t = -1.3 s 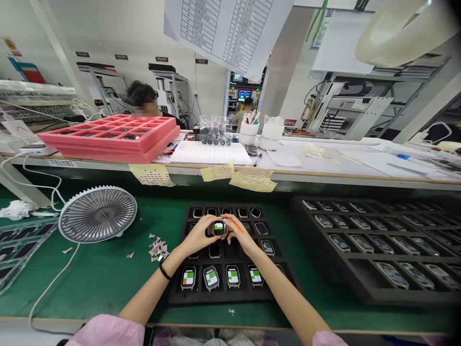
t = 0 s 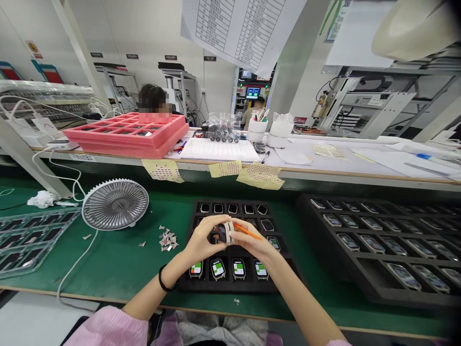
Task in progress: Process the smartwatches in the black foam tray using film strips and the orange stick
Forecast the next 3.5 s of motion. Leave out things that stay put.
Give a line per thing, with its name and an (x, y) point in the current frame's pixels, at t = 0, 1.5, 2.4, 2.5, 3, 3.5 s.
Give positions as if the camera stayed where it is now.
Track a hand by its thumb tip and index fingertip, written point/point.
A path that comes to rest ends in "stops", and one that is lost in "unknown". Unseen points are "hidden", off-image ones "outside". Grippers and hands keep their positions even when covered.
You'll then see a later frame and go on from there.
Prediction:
square silver smartwatch: (223, 234) (228, 240) (229, 241) (229, 241) (225, 237) (223, 240)
square silver smartwatch: (230, 232) (235, 238) (236, 239) (236, 239) (233, 234) (234, 236)
orange stick: (248, 232) (283, 258) (282, 261) (282, 261) (263, 244) (262, 243)
left hand: (225, 239)/(230, 220) (230, 248)/(230, 223) (230, 248)/(233, 220) (230, 248)/(233, 219) (227, 242)/(230, 213) (241, 248)/(229, 211)
right hand: (229, 234)/(222, 221) (276, 236)/(253, 258) (267, 237)/(248, 263) (267, 238)/(249, 263) (239, 239)/(251, 240) (241, 235)/(256, 240)

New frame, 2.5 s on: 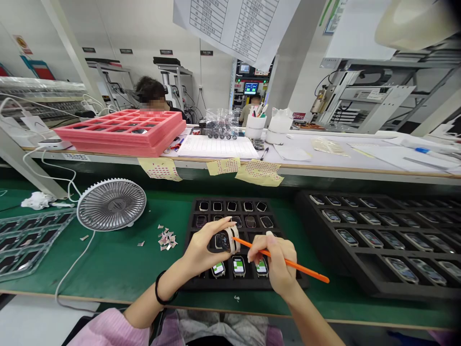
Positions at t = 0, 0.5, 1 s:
orange stick: (282, 259) (262, 242) (262, 241)
left hand: (229, 247)/(232, 218) (227, 241)/(229, 211) (241, 247)/(228, 209)
right hand: (267, 237)/(248, 262) (239, 238)/(251, 238) (240, 234)/(256, 239)

